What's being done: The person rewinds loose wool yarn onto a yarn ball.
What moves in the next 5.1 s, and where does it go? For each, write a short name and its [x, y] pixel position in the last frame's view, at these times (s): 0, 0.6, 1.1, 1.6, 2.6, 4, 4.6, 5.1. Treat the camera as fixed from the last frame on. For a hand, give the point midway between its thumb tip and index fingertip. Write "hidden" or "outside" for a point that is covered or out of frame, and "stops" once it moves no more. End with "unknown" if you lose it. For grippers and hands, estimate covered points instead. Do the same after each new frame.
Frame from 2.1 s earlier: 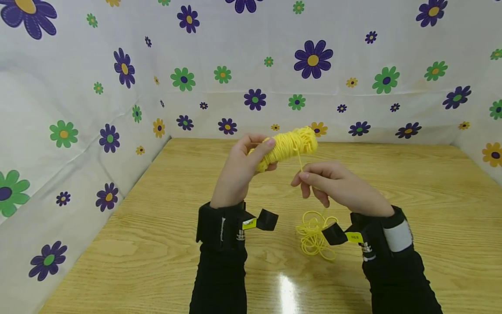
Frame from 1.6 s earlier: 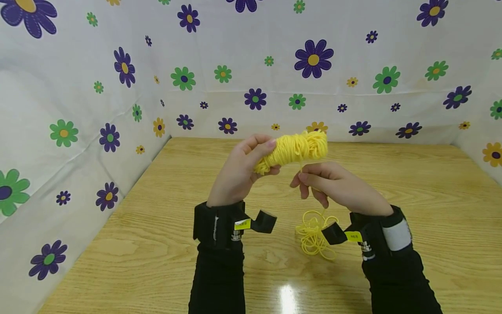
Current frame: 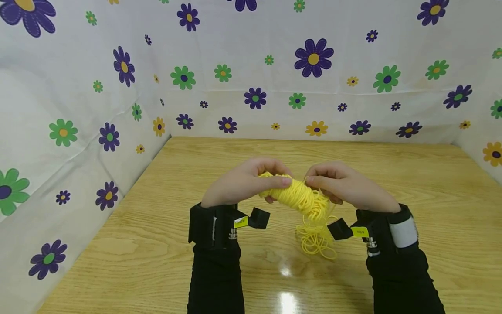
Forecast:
yellow yarn ball: [295, 194] [289, 186] [284, 167] [282, 152] [279, 139] [302, 188] [299, 192] [296, 190]
left hand: [281, 180] [278, 174] [271, 159] [265, 146] [257, 136] [282, 175] stops
right hand: [296, 183] [300, 172] [300, 169] [293, 171] [285, 183] [293, 185] [298, 181] [302, 173]

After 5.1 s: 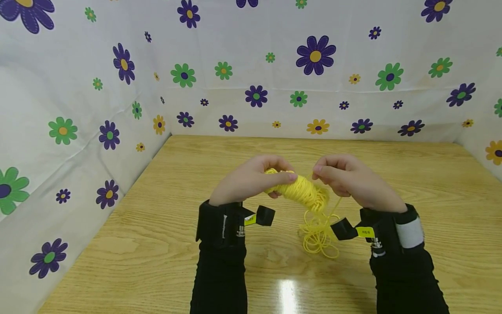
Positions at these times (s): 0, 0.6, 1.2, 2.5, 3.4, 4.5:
yellow yarn ball: [297, 189] [289, 170] [279, 145] [303, 181] [302, 194] [297, 184]
left hand: [285, 176] [277, 160] [261, 140] [283, 168] [288, 178] [285, 174]
right hand: [304, 172] [302, 171] [298, 172] [302, 183] [304, 179] [303, 168]

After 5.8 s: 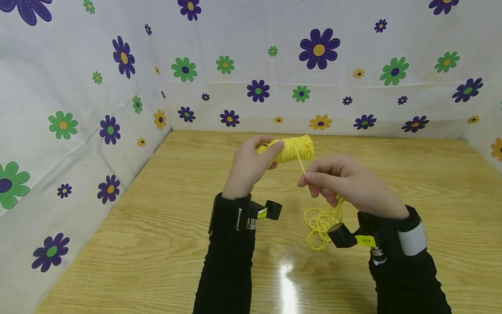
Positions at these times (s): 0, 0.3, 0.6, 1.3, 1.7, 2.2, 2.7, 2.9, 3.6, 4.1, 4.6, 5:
yellow yarn ball: [286, 150] [286, 142] [287, 141] [302, 164] [306, 184] [305, 190] [302, 187] [300, 184] [293, 172] [286, 161] [277, 148] [269, 136]
left hand: [271, 143] [267, 137] [267, 136] [282, 155] [288, 171] [291, 176] [290, 175] [289, 172] [280, 163] [271, 153] [260, 141] [250, 132]
right hand: [294, 179] [289, 186] [288, 188] [292, 179] [299, 182] [302, 177] [305, 172] [304, 170] [307, 167] [308, 169] [308, 173] [305, 176]

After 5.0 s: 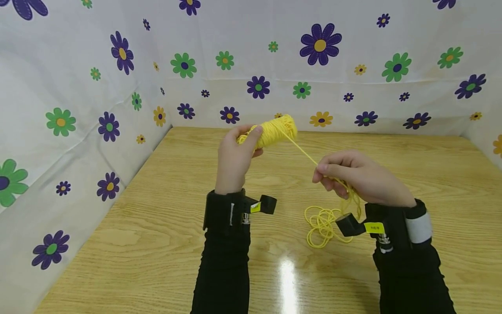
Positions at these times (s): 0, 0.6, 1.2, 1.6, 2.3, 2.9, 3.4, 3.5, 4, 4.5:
yellow yarn ball: [269, 133] [268, 124] [297, 149] [305, 176] [301, 184] [291, 169] [284, 155] [282, 153] [274, 140] [267, 132]
left hand: [250, 130] [247, 124] [274, 141] [286, 162] [289, 170] [279, 159] [269, 145] [267, 143] [258, 134] [250, 128]
right hand: [306, 174] [300, 179] [295, 178] [300, 177] [307, 167] [307, 163] [305, 163] [306, 163] [303, 168] [296, 177]

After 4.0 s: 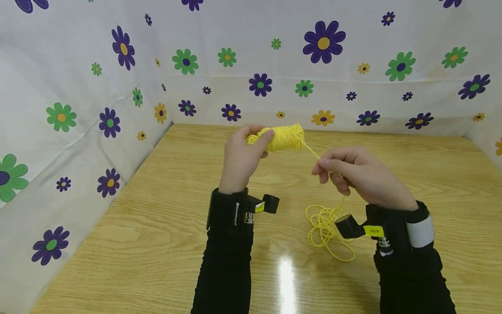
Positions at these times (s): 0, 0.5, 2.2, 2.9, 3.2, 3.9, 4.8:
yellow yarn ball: [277, 139] [270, 131] [306, 174] [301, 184] [299, 179] [294, 159] [289, 137]
left hand: [261, 132] [252, 126] [285, 159] [288, 169] [286, 166] [280, 150] [271, 131]
right hand: [306, 167] [298, 176] [296, 180] [305, 171] [308, 169] [307, 161] [298, 169]

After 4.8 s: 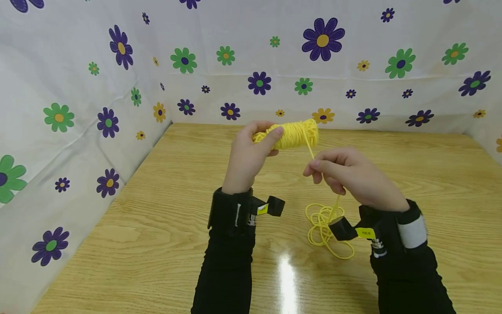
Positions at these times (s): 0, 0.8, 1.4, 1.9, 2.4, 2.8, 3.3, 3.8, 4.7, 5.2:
yellow yarn ball: [288, 136] [299, 131] [313, 159] [311, 179] [308, 182] [302, 175] [295, 157] [289, 139] [292, 129] [300, 135]
left hand: [270, 129] [278, 127] [291, 146] [293, 163] [292, 166] [289, 162] [280, 147] [271, 132] [269, 126] [275, 129]
right hand: [298, 168] [288, 173] [295, 168] [300, 178] [307, 169] [309, 162] [307, 162] [302, 166] [293, 176] [293, 176]

